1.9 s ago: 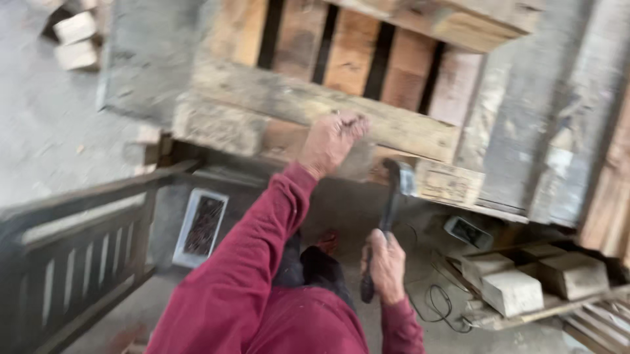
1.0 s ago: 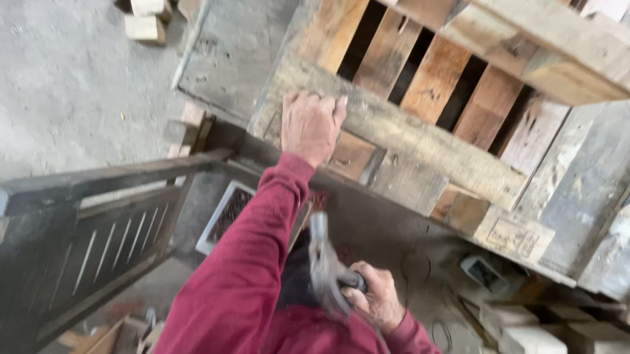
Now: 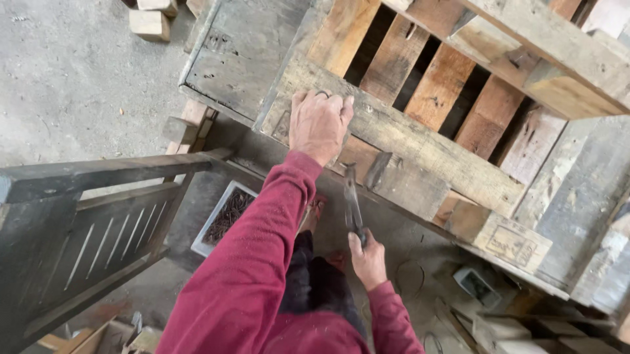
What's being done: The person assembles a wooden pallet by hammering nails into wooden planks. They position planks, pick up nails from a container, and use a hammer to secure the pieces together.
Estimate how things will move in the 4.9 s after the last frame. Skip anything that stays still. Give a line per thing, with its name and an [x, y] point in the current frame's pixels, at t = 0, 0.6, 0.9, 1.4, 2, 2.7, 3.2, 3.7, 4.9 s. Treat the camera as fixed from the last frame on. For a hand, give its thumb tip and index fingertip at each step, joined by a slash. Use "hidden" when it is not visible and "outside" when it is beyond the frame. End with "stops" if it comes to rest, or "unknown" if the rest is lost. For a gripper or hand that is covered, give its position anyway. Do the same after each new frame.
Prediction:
claw hammer with black grip: [353, 208] [363, 192] [379, 235] [390, 211] [379, 218] [469, 287] [542, 228] [559, 201] [559, 201]
weathered gray-stained wooden plank: [399, 134] [399, 134] [399, 134] [399, 134] [399, 134] [399, 134] [399, 134] [399, 134] [434, 103]
partly assembled wooden pallet: [445, 74] [445, 74] [445, 74] [445, 74] [445, 74] [445, 74] [445, 74] [474, 83] [477, 52]
left hand: [353, 99]/[341, 114] [354, 94]/[339, 111] [351, 90]/[338, 107] [350, 82]/[337, 100] [353, 86]/[338, 100] [445, 224]/[444, 186] [454, 242]/[452, 203] [408, 167]/[401, 159] [478, 130]/[481, 114]
right hand: [352, 238]/[355, 239] [357, 227]/[355, 236] [356, 247]/[353, 254] [366, 236]/[360, 244] [365, 248]/[355, 256] [441, 316]/[440, 318] [540, 257]/[542, 257] [531, 272]/[521, 261] [531, 160]/[579, 140]

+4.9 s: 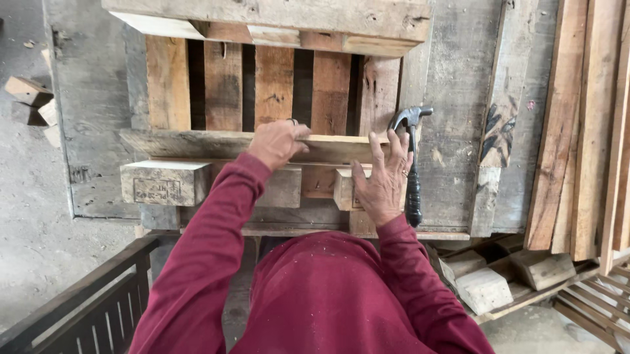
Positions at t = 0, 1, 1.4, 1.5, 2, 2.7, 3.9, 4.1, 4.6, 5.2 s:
weathered gray-stained wooden plank: [261, 147] [253, 192] [256, 183] [256, 183] [283, 192] [269, 144] [295, 217] [306, 217] [309, 214] [271, 210]
left hand: [307, 150]/[307, 132] [328, 196]/[320, 177] [346, 226]/[337, 176] [344, 225]/[336, 176] [275, 220]/[262, 212] [232, 125]/[237, 107] [392, 238]/[409, 192] [390, 237]/[407, 191] [388, 235]/[407, 190] [276, 233]/[271, 229]
right hand: [353, 161]/[372, 134] [422, 202]/[424, 184] [420, 211]/[415, 194] [416, 207]/[410, 192] [332, 225]/[334, 203] [273, 242]/[293, 197] [419, 235]/[423, 223] [419, 234]/[422, 224] [416, 232]/[419, 222] [405, 231]/[408, 220]

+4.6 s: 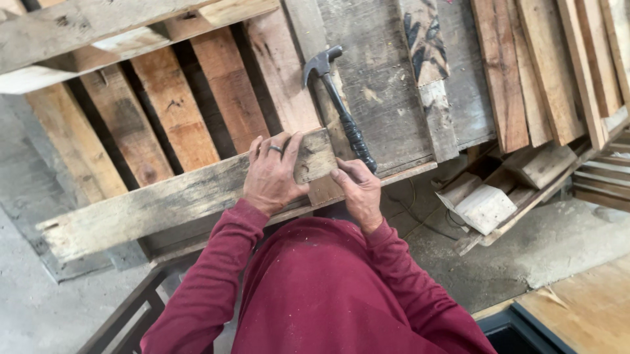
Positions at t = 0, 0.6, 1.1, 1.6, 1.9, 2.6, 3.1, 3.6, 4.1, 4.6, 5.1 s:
weathered gray-stained wooden plank: [195, 195] [158, 207] [165, 207] [162, 198] [119, 228] [114, 216] [114, 216] hidden hidden hidden hidden
left hand: [306, 186]/[297, 133] [186, 224]/[184, 222] [103, 251]/[114, 246] [98, 246]/[105, 246] [91, 251]/[99, 250] [190, 299]/[196, 291] [192, 314]/[193, 309] [179, 325]/[180, 321] [175, 319]/[176, 316] [168, 325]/[173, 319] [161, 343]/[164, 324]
right hand: [333, 172]/[335, 160] [320, 175]/[322, 163] [313, 176]/[315, 166] [301, 174]/[310, 156] [152, 271]/[124, 269] [185, 324]/[179, 317] [172, 313]/[171, 307] [183, 314]/[166, 307] [184, 306]/[164, 304] [178, 304]/[169, 302] [167, 336]/[159, 334]

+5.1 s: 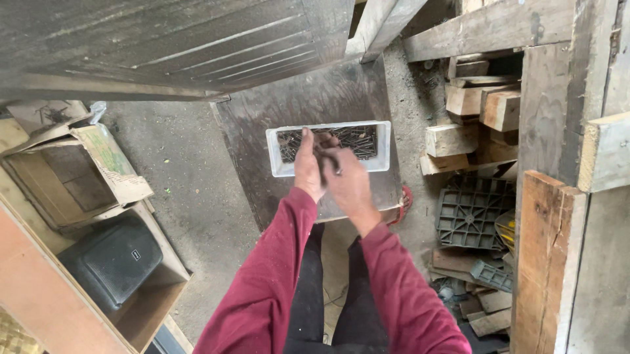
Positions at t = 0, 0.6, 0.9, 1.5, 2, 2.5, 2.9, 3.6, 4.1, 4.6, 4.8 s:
handful of dark nails: [321, 159] [316, 153] [318, 156] [308, 157] [298, 156] [293, 122] [287, 140] [275, 178] [318, 157] [328, 150] [318, 155]
single dark nail: hidden hidden hidden [289, 105] [289, 105] [298, 120] hidden hidden hidden hidden hidden
left hand: [304, 131]/[324, 140] [308, 131]/[312, 144] [316, 138]/[320, 142] [296, 134]/[306, 144] [286, 129]/[297, 134] [304, 122]/[298, 118] [304, 123]/[293, 119] [274, 159]/[281, 155] [307, 137]/[315, 134] [320, 131]/[328, 134] [309, 133]/[318, 139]
right hand: [324, 165]/[327, 151] [336, 138]/[342, 133] [352, 148]/[354, 147] [350, 146]/[354, 140] [353, 142]/[355, 138] [333, 152]/[338, 147] [335, 157]/[340, 152] [362, 156]/[363, 149] [334, 147]/[336, 141] [333, 156]/[336, 151] [325, 162]/[325, 149]

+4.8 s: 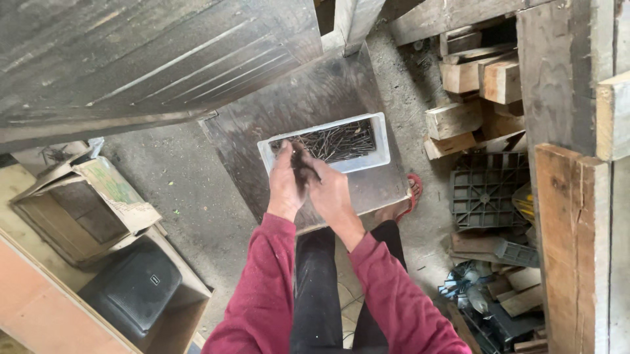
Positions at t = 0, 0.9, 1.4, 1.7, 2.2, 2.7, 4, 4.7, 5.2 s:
handful of dark nails: [299, 165] [359, 244] outside outside outside outside outside outside outside
left hand: [287, 144]/[299, 148] [345, 211]/[356, 220] outside outside outside outside outside outside outside
right hand: [307, 171]/[305, 158] [352, 264]/[358, 255] outside outside outside outside outside outside outside

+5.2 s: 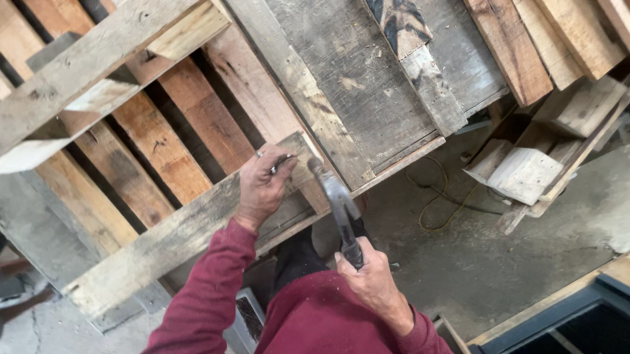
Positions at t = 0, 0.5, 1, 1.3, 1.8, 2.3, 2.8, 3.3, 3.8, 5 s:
claw hammer with black grip: [342, 214] [351, 224] [348, 230] [353, 230] [437, 223] [463, 192] [410, 186] [392, 193] [410, 211] [304, 216]
handful of dark nails: [280, 163] [292, 164] [294, 163] [291, 163] [250, 147] [248, 147] [234, 143] [235, 145] [227, 145] [249, 175]
left hand: [297, 159]/[296, 155] [305, 163]/[304, 156] [307, 160]/[308, 155] [295, 160]/[307, 148] [256, 138]/[263, 134] [249, 138]/[241, 121] [238, 140]/[240, 138] [236, 138]/[240, 135] [229, 139]/[233, 138] [261, 172]/[257, 162]
right hand: [342, 252]/[351, 252] [347, 256]/[353, 259] [348, 257]/[353, 256] [363, 258]/[360, 257] [422, 272]/[407, 260] [442, 245]/[424, 233] [412, 235]/[400, 225] [392, 232]/[384, 217] [417, 259]/[395, 238] [329, 247]/[338, 248]

